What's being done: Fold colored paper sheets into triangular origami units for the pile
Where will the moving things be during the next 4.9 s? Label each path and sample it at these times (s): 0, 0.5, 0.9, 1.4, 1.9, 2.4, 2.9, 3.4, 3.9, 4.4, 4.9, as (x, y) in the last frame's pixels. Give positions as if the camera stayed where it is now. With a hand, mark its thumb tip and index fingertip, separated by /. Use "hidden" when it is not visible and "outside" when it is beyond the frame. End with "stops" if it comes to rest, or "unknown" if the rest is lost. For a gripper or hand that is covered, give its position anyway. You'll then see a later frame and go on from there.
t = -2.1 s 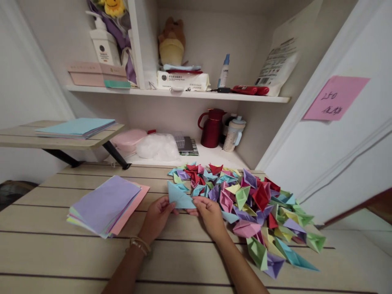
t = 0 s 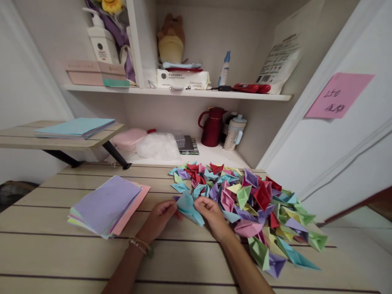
light blue folded origami paper: (189, 207) (189, 215) (188, 220) (187, 223) (189, 224) (186, 221) (179, 209) (183, 205) (184, 208) stops
left hand: (178, 206)/(181, 217) (180, 205)/(184, 214) (183, 210)/(188, 202) (183, 210)/(188, 202) (182, 209)/(187, 204) (182, 208)/(182, 196) (175, 201)/(174, 202) (181, 209)/(182, 198) (184, 217)/(186, 209) (179, 205)/(178, 203) (183, 219)/(182, 201)
right hand: (195, 204)/(195, 207) (190, 214)/(186, 217) (191, 213)/(186, 215) (190, 215)/(181, 208) (190, 215)/(181, 208) (190, 218)/(181, 205) (183, 224)/(181, 208) (188, 211)/(187, 198) (189, 209)/(189, 209) (193, 203)/(192, 200) (194, 203)/(191, 199)

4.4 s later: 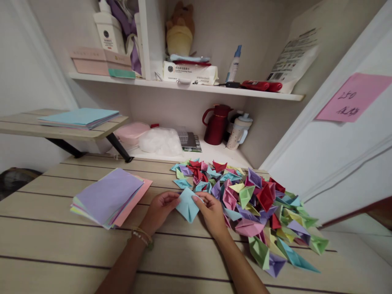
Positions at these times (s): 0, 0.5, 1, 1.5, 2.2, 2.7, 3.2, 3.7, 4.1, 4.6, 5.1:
light blue folded origami paper: (189, 205) (188, 203) (187, 204) (189, 205) (188, 210) (185, 204) (184, 202) (184, 203) (179, 204) (182, 203) (182, 198)
left hand: (181, 201)/(180, 198) (184, 214)/(184, 196) (182, 206)/(183, 197) (185, 215)/(185, 199) (182, 204)/(178, 202) (181, 206)/(182, 198) (180, 200)/(179, 203) (185, 206)/(185, 203) (185, 208)/(184, 206) (181, 199)/(180, 198) (184, 203)/(186, 199)
right hand: (195, 199)/(194, 196) (196, 199)/(192, 195) (189, 211)/(188, 200) (190, 205)/(189, 201) (187, 211)/(188, 200) (187, 210)/(187, 197) (189, 205)/(186, 201) (189, 207)/(188, 207) (191, 204)/(189, 209) (187, 210)/(186, 203) (186, 206)/(186, 206)

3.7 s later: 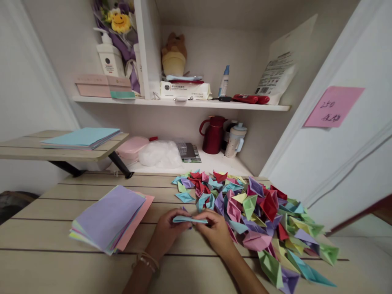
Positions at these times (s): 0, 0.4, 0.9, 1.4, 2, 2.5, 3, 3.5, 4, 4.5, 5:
left hand: (190, 223)/(190, 219) (191, 224)/(189, 223) (186, 216)/(185, 213) (189, 219)/(191, 214) (189, 221)/(192, 213) (189, 221)/(194, 220) (190, 222)/(193, 221) (190, 221)/(193, 213) (188, 219)/(185, 212) (193, 229)/(189, 225) (191, 225)/(188, 224)
right hand: (195, 223)/(193, 223) (197, 220)/(195, 225) (192, 227)/(191, 219) (192, 223)/(191, 222) (196, 215)/(189, 217) (196, 216)/(190, 218) (193, 219)/(190, 222) (194, 221)/(193, 224) stops

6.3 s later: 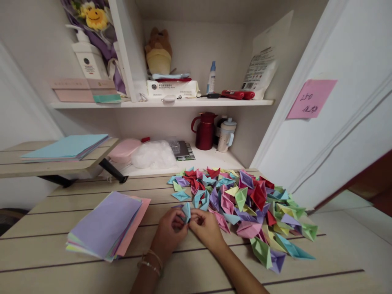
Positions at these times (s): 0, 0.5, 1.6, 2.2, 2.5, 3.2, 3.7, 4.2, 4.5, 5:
light blue folded origami paper: (187, 212) (186, 210) (187, 209) (188, 211) (187, 210) (187, 215) (184, 216) (179, 215) (174, 215) (173, 211)
left hand: (188, 226)/(187, 221) (186, 223)/(186, 213) (182, 222)/(185, 204) (182, 220)/(188, 207) (183, 220)/(185, 203) (181, 220)/(184, 208) (179, 221)/(184, 209) (179, 215)/(182, 204) (178, 216)/(180, 207) (169, 211)/(168, 208)
right hand: (193, 224)/(186, 222) (192, 224)/(184, 213) (190, 215)/(186, 215) (192, 216)/(188, 219) (190, 218)/(187, 218) (190, 220)/(185, 220) (191, 225)/(181, 216) (187, 220)/(181, 206) (182, 223)/(179, 207) (180, 208)/(180, 194)

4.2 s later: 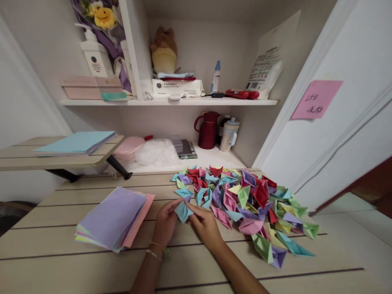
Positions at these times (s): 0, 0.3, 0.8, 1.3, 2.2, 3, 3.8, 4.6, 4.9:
light blue folded origami paper: (183, 211) (178, 210) (177, 207) (179, 210) (180, 206) (181, 206) (179, 205) (176, 204) (178, 202)
left hand: (183, 210)/(185, 200) (182, 211)/(184, 203) (173, 206)/(172, 203) (181, 211)/(179, 205) (178, 205)/(181, 202) (178, 204)/(180, 204) (176, 203)/(174, 195) (176, 205)/(176, 199) (176, 204)/(173, 198)
right hand: (191, 215)/(184, 202) (186, 218)/(183, 203) (184, 203)/(184, 191) (185, 207)/(183, 209) (185, 203)/(183, 202) (186, 203)/(185, 198) (184, 200)/(182, 199) (180, 210)/(178, 199) (180, 209)/(180, 197)

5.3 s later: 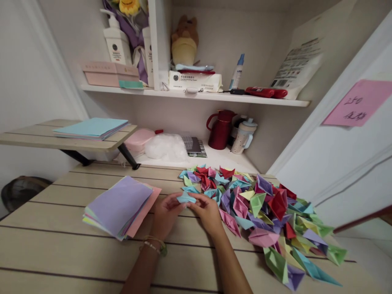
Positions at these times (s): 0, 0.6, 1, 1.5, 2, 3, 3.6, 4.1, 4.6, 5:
light blue folded origami paper: (186, 198) (183, 199) (183, 200) (181, 204) (184, 207) (185, 197) (183, 198) (184, 199) (182, 198) (178, 198)
left hand: (185, 205)/(183, 196) (180, 203)/(181, 196) (181, 203)/(182, 201) (179, 199)/(180, 203) (183, 202)/(183, 197) (181, 202)/(182, 203) (185, 203)/(185, 199) (186, 204)/(187, 195) (182, 201)/(183, 194) (180, 198)/(176, 195)
right hand: (188, 205)/(188, 195) (189, 204)/(186, 196) (192, 200)/(187, 198) (189, 201)/(184, 202) (186, 210)/(182, 204) (191, 201)/(186, 197) (189, 201)/(187, 197) (190, 200)/(188, 198) (188, 203)/(187, 202) (183, 208)/(182, 207)

